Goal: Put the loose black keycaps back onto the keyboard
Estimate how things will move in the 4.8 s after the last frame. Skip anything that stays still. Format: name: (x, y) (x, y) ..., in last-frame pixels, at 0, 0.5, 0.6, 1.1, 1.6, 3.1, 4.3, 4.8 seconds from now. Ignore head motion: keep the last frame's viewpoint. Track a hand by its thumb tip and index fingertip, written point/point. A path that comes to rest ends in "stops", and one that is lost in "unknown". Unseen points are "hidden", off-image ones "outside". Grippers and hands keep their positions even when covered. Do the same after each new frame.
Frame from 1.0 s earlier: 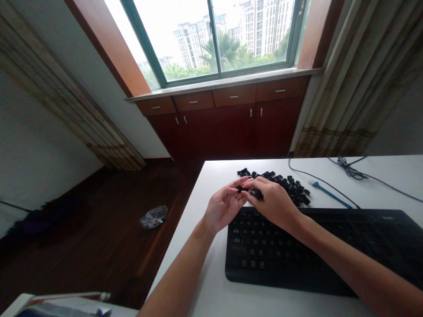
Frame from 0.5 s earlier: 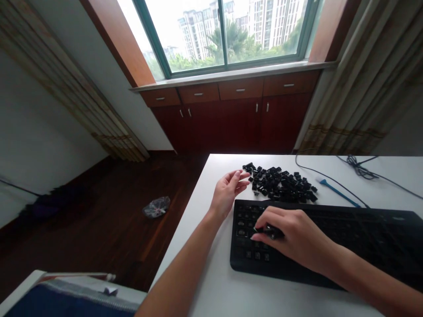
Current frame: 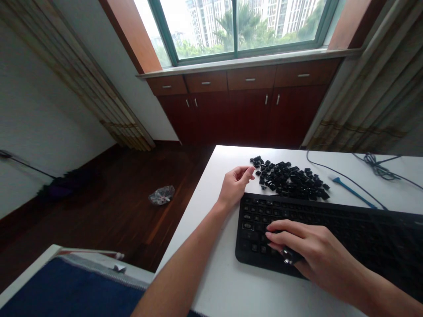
small black tool with metal tip: (290, 256) (288, 256) (288, 257) (289, 258) (291, 256) (289, 219) (290, 196) outside
black keycap: hidden hidden hidden hidden hidden (257, 175) (270, 179) outside
left hand: (255, 168)/(256, 170) (255, 169)/(257, 172) (255, 169)/(257, 172) (255, 169)/(257, 173) (255, 169)/(257, 173) (264, 179)/(261, 172) (267, 181)/(271, 175) (277, 201)/(282, 200)
right hand: (282, 245)/(269, 243) (282, 246)/(265, 243) (285, 245)/(265, 245) (288, 248)/(269, 248) (285, 251)/(270, 248) (260, 210)/(279, 230) (282, 195)/(271, 186) outside

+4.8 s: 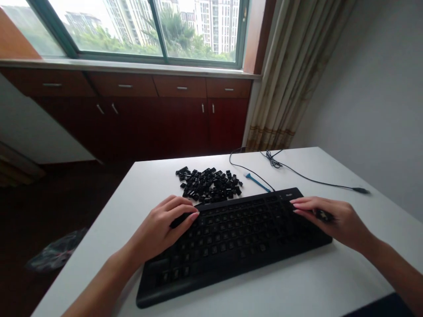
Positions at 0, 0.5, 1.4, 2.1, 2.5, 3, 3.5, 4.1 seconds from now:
small black tool with metal tip: (322, 215) (328, 235) (361, 210) (340, 206) (341, 207) (332, 234) (329, 231) (330, 225)
black keycap: (293, 207) (297, 222) hidden hidden hidden (300, 221) (298, 222) hidden
right hand: (301, 216)/(297, 210) (311, 231)/(302, 228) (337, 200)/(357, 233) (312, 199)/(331, 227) (307, 198)/(325, 226) (310, 231)/(300, 223) (308, 229)/(305, 226) (310, 232)/(307, 220)

